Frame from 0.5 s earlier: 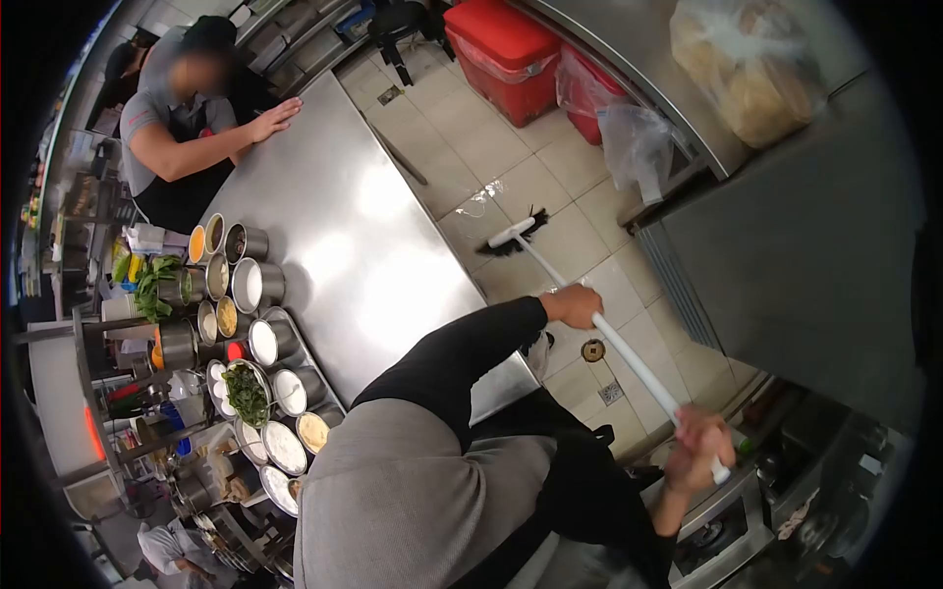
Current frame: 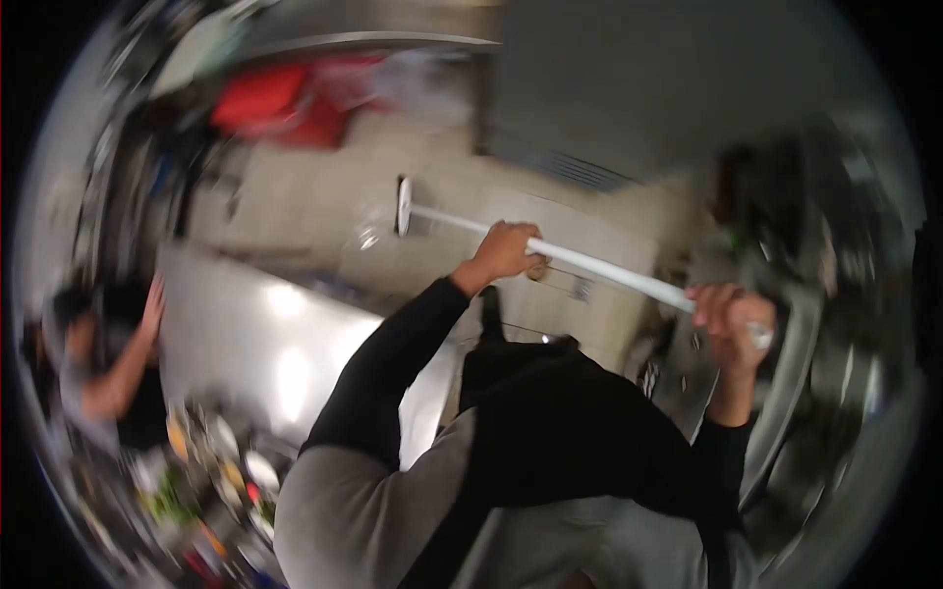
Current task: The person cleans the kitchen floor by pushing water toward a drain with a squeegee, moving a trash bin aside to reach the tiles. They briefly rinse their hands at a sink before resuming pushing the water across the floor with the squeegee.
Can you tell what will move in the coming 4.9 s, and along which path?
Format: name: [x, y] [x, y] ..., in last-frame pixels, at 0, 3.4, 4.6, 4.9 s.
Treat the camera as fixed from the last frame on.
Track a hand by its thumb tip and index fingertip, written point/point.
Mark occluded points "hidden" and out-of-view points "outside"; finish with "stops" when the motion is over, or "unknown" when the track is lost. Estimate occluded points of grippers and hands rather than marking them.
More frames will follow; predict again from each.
left hand: [542, 257]/[537, 243] [870, 169]/[867, 171] unknown
right hand: [740, 307]/[724, 330] [833, 413]/[833, 434] unknown

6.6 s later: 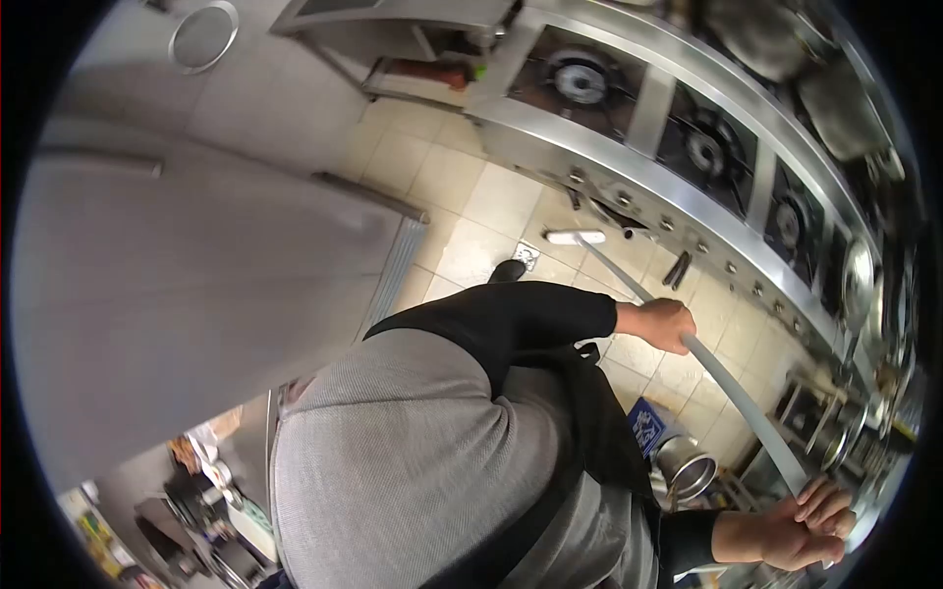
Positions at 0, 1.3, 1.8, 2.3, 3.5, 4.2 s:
white long-handled floor squeegee broom: [685, 339] [612, 331] [547, 446] [543, 423] [393, 153] [570, 247]
left hand: [681, 344]/[673, 335] [628, 354]/[619, 344] [546, 411]/[544, 409] [549, 407]/[548, 401] [408, 172]/[404, 150] [616, 306]/[603, 300]
right hand: [838, 543]/[822, 516] [583, 462]/[594, 477] [596, 582]/[577, 568] outside [429, 161]/[424, 166] [501, 237]/[522, 267]

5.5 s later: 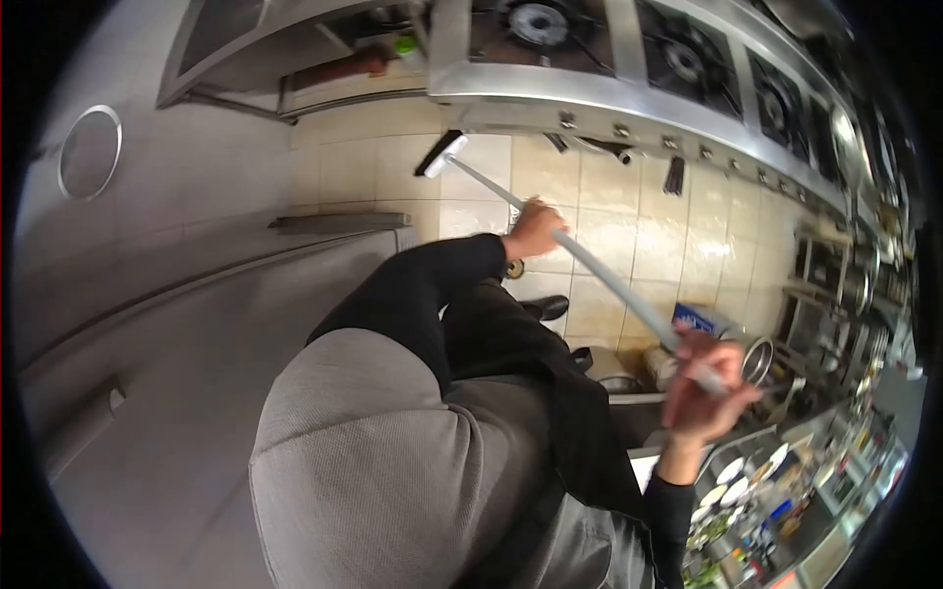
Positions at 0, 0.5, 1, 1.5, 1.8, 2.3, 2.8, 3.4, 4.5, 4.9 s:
white long-handled floor squeegee broom: [567, 243] [727, 346] [697, 334] [752, 380] [734, 330] [809, 366] [742, 418] [792, 356] [845, 364] [849, 380]
left hand: [571, 236]/[556, 235] [711, 336]/[702, 328] [660, 304]/[654, 300] [715, 354]/[715, 347] [686, 299]/[682, 296] [774, 370]/[768, 354] [701, 406]/[701, 399] [754, 322]/[756, 319] [820, 359]/[820, 353] [817, 376]/[816, 374]
right hand: [743, 391]/[694, 363] [778, 516]/[778, 511] [789, 436]/[774, 442] [809, 494]/[795, 496] [816, 400]/[802, 411] [848, 435]/[833, 447] [764, 519]/[750, 514] [830, 416]/[824, 416] [870, 396]/[864, 395] [881, 412]/[876, 411]

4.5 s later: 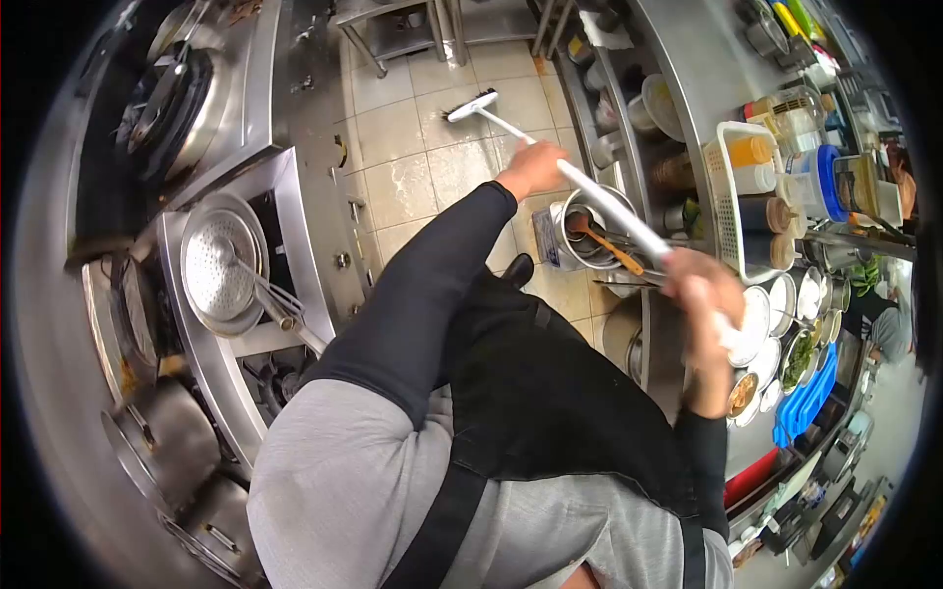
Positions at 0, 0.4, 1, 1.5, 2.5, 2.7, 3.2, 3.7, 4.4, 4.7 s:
white long-handled floor squeegee broom: [582, 183] [620, 159] [509, 77] [494, 72] [617, 397] [579, 501] outside outside outside outside
left hand: [575, 169]/[562, 160] [608, 154]/[603, 153] [498, 72]/[495, 75] [485, 72]/[479, 73] [581, 371]/[579, 351] [546, 468]/[553, 459] [595, 430]/[600, 429] [607, 499]/[607, 496] [590, 507]/[593, 500] [558, 569]/[560, 563]
right hand: [692, 282]/[681, 276] [755, 90]/[745, 121] outside outside [706, 573]/[693, 558] outside outside outside outside outside

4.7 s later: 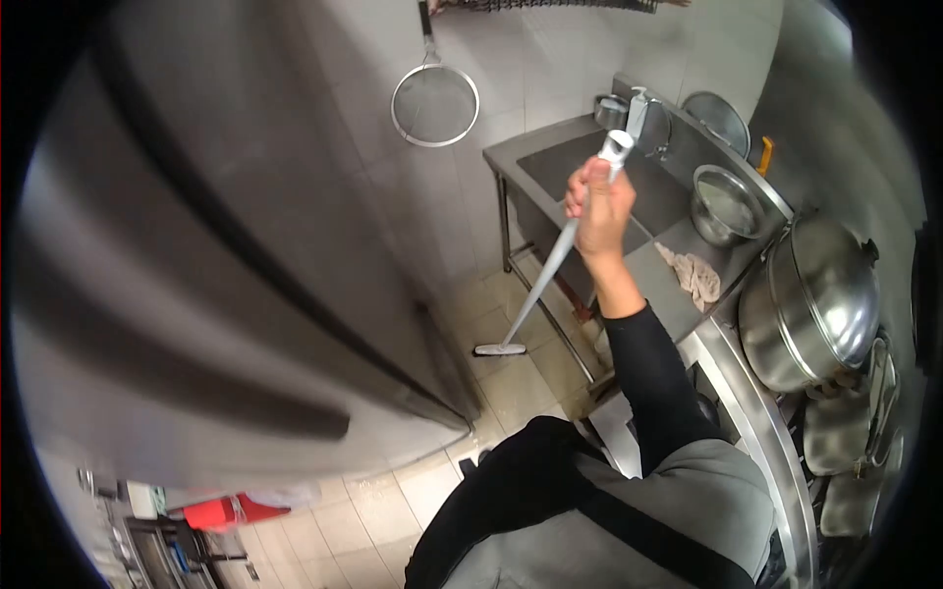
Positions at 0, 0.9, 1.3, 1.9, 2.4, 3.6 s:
white long-handled floor squeegee broom: [557, 256] [483, 123] [483, 123] [483, 123] hidden hidden
left hand: [427, 467]/[428, 474] [478, 356]/[477, 366] [490, 361]/[489, 369] [508, 457]/[503, 466] [506, 506]/[503, 511] outside
right hand: [599, 156]/[584, 171] [565, 120]/[567, 122] [636, 154]/[638, 155] [520, 259]/[513, 263] [461, 412]/[456, 411] [399, 508]/[404, 504]

